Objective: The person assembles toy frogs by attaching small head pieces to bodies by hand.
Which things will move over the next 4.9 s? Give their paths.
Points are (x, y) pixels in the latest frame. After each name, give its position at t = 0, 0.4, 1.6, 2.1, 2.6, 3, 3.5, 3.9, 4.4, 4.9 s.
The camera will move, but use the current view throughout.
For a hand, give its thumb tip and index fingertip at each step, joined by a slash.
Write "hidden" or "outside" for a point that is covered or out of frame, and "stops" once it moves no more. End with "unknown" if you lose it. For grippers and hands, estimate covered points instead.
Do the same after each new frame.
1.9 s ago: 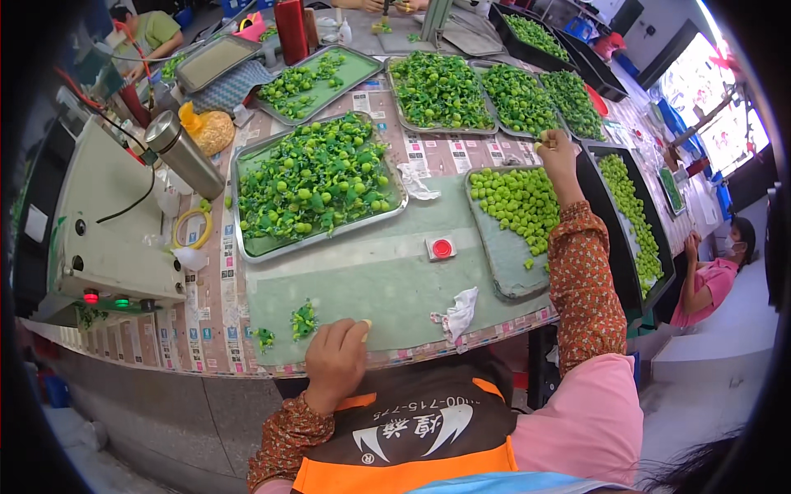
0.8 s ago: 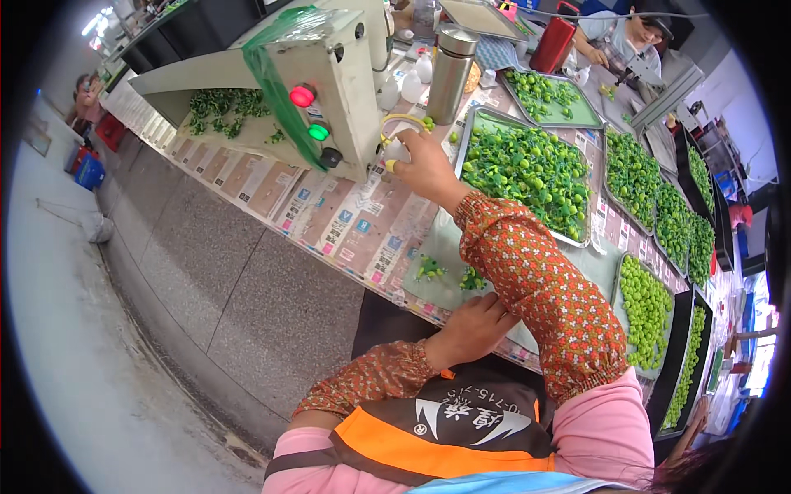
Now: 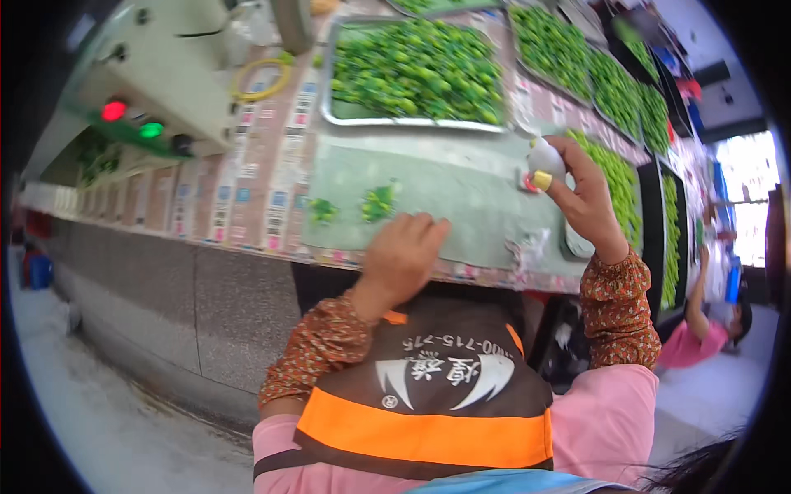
small white plastic glue bottle: (545, 159) (571, 212) (560, 204) (553, 189) (280, 115) (258, 102) stops
left hand: (432, 243)/(444, 224) (428, 244)/(446, 226) (429, 241)/(445, 225) (431, 244)/(443, 224) (443, 246)/(451, 223) (447, 247)/(455, 222) (442, 250)/(452, 227) (422, 244)/(439, 226) (414, 241)/(432, 224) (414, 241)/(431, 224)
right hand: (536, 179)/(539, 146) (567, 223)/(576, 202) (559, 220)/(566, 203) (546, 203)/(547, 180) (282, 130)/(288, 102) (273, 105)/(275, 89) (443, 136)/(426, 100) (622, 212)/(625, 193) (613, 224)/(613, 202) (613, 222)/(613, 199)

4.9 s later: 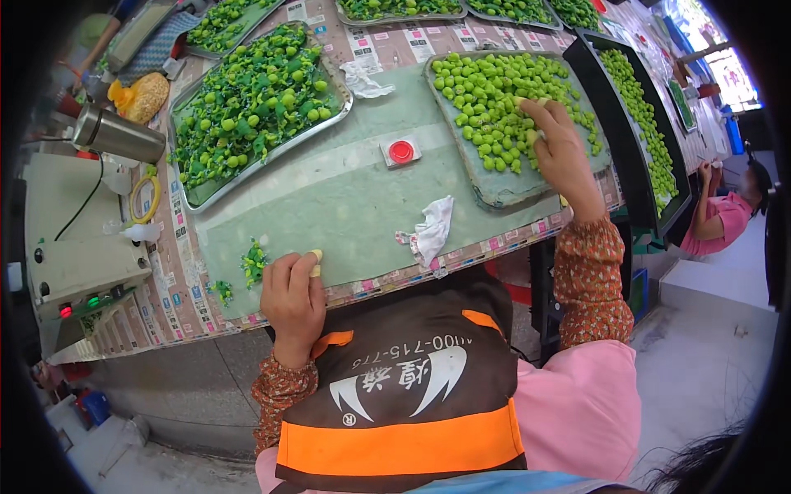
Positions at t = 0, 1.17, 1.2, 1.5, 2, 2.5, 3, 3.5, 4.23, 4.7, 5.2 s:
green toy frog body: (222, 291) (222, 291) (222, 291) (228, 292) (236, 283) (318, 264) (334, 248) (328, 247) (334, 248) (339, 253) (349, 265)
light green toy frog head: hidden hidden hidden hidden hidden (417, 154) (412, 154) (407, 155) (349, 245) (356, 247) (371, 255)
left hand: (311, 273)/(312, 254) (227, 298)/(205, 289) (231, 295)/(208, 286) (240, 287)/(221, 284) (256, 278)/(243, 258) (328, 266)/(324, 249) (347, 254)/(340, 240) (338, 246)/(335, 234) (344, 252)/(337, 242) (345, 257)/(333, 244) (345, 270)/(341, 243)
right hand: (543, 134)/(528, 106) (545, 172)/(541, 156) (546, 173)/(541, 156) (538, 171)/(540, 150) (540, 163)/(534, 145) (440, 155)/(420, 142) (425, 155)/(405, 147) (430, 151)/(412, 141) (371, 250)/(351, 240) (372, 251)/(360, 242) (379, 263)/(372, 245)

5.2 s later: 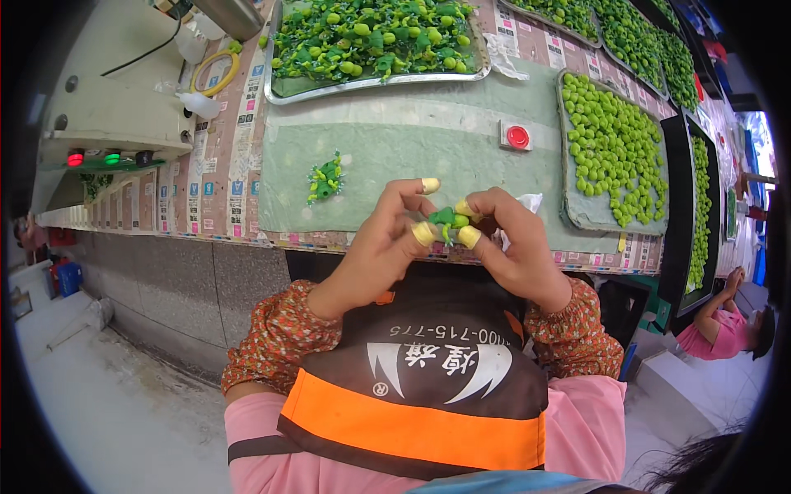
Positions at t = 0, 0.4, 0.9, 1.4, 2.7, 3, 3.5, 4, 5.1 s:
green toy frog body: (323, 185) (323, 185) (323, 185) (323, 185) (285, 134) (292, 148) (301, 135) (314, 141) (311, 149)
green toy frog body: (330, 172) (330, 172) (330, 172) (330, 172) (295, 140) (304, 144) (312, 134) (329, 140) (332, 149)
light green toy frog head: (460, 221) (455, 239) (449, 236) hidden hidden hidden hidden hidden hidden
left hand: (430, 225)/(431, 197) (433, 231)/(436, 235) (433, 232)/(435, 232) (294, 168)/(301, 155) (287, 136)/(286, 116) (299, 145)/(299, 120) (303, 138)/(307, 120) (317, 145)/(325, 121) (309, 157)/(310, 126)
right hand: (464, 232)/(464, 211) (463, 248)/(463, 228) (459, 244)/(457, 228) outside (595, 209)/(596, 192) (587, 199)/(591, 189) (592, 210)/(599, 196) (594, 205)/(599, 191) (600, 204)/(606, 189)

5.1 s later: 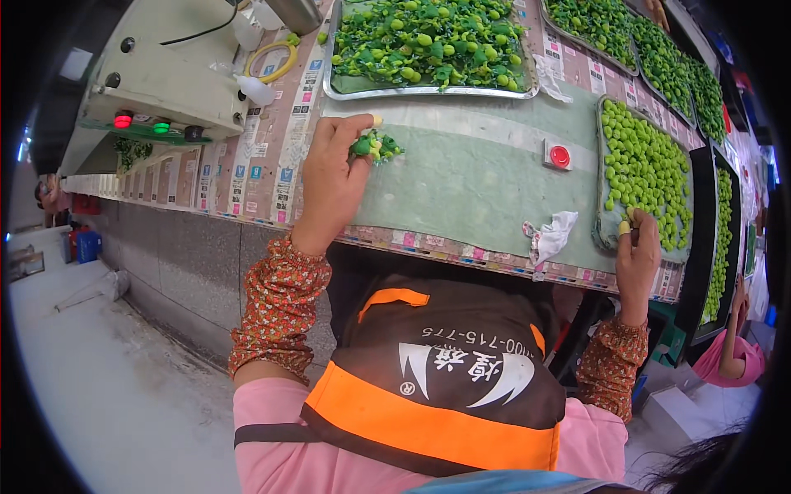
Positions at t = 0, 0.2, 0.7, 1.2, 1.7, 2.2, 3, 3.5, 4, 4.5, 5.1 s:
green toy frog body: (366, 146) (366, 152) (443, 198) (462, 203) (472, 209) (481, 213) (478, 216) (479, 232) (483, 241) (492, 259) (481, 272)
light green toy frog head: hidden hidden (606, 219) (575, 161) (561, 154) (570, 154) (500, 221) (490, 233) (499, 239) (503, 260) (490, 277)
left hand: (362, 154)/(367, 124) (369, 162)/(372, 134) (428, 202)/(430, 183) (445, 214)/(448, 194) (458, 222)/(463, 199) (465, 217)/(467, 198) (472, 213)/(466, 208) (473, 235)/(466, 226) (476, 252)/(471, 233) (482, 259)/(482, 246) (477, 274)/(478, 272)
right hand: (628, 226)/(634, 212) (631, 226)/(636, 211) (613, 229)/(617, 209) (586, 172)/(581, 155) (577, 164)/(566, 150) (577, 162)/(575, 150) (516, 233)/(508, 211) (504, 243)/(500, 227) (508, 252)/(506, 231) (510, 268)/(511, 249) (495, 287)/(498, 276)

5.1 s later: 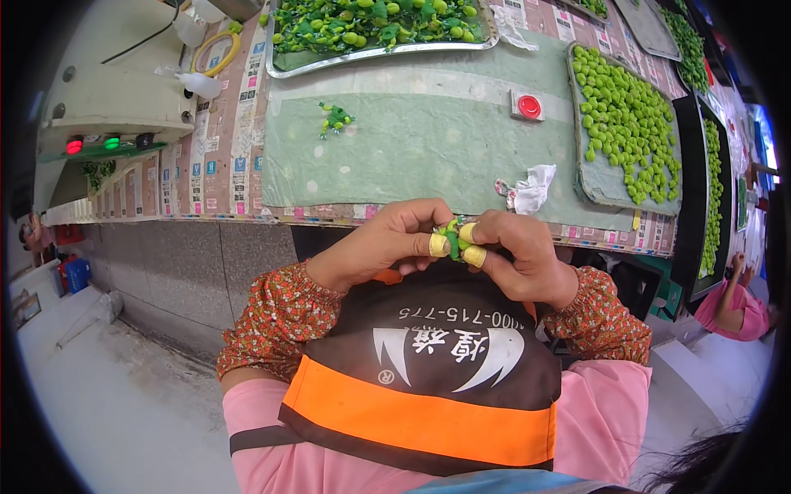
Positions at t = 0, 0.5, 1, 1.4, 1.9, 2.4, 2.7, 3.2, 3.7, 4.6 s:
green toy frog body: (452, 238) (454, 239) (413, 0) hidden hidden hidden hidden hidden hidden hidden
green toy frog body: (335, 117) (335, 117) (335, 117) (335, 117) (335, 125) (385, 151) (392, 159) (411, 173) (416, 176) (440, 167)
light green toy frog head: (463, 243) (465, 244) outside hidden hidden hidden hidden hidden hidden hidden
left hand: (448, 241)/(450, 239) (451, 242)/(451, 239) (381, 166)/(390, 156) (303, 140)/(304, 130) (330, 131)/(321, 112) (378, 155)/(385, 131) (387, 166)/(393, 146) (404, 180)/(412, 161) (409, 184)/(417, 165) (432, 168)/(432, 164)
right hand: (471, 254)/(473, 241) (473, 252)/(473, 240) (437, 5)/outside (496, 29)/outside (627, 163)/(631, 155) (600, 166)/(598, 151) (610, 169)/(613, 157) (609, 177)/(609, 155) (606, 172)/(609, 157) (555, 119)/(544, 100)

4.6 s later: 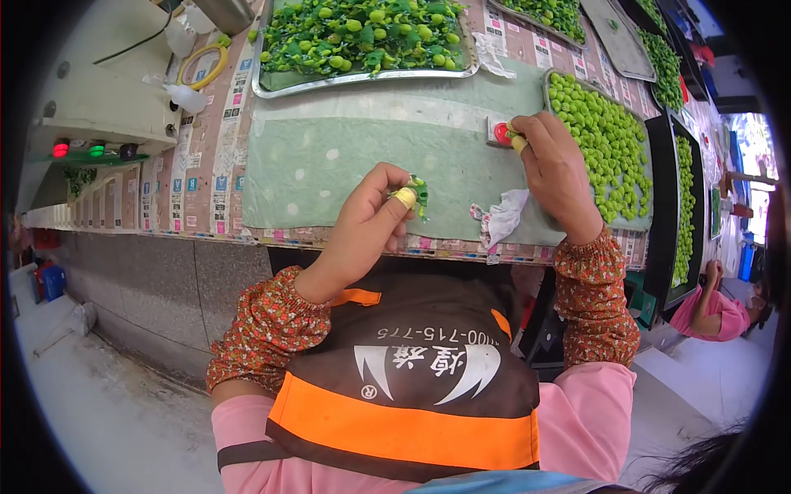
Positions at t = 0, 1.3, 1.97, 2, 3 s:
green toy frog body: (417, 193) (415, 207) (429, 224) (429, 228) (422, 217)
light green toy frog head: (510, 135) (425, 212) (443, 227) (441, 231) (433, 219)
left hand: (409, 194)/(410, 190) (409, 207)/(404, 202) (414, 213)/(418, 214) (418, 219)/(420, 224) (413, 217)/(417, 221)
right hand: (529, 145)/(518, 127) (446, 221)/(433, 203) (451, 231)/(451, 211) (451, 234)/(450, 214) (446, 225)/(440, 208)

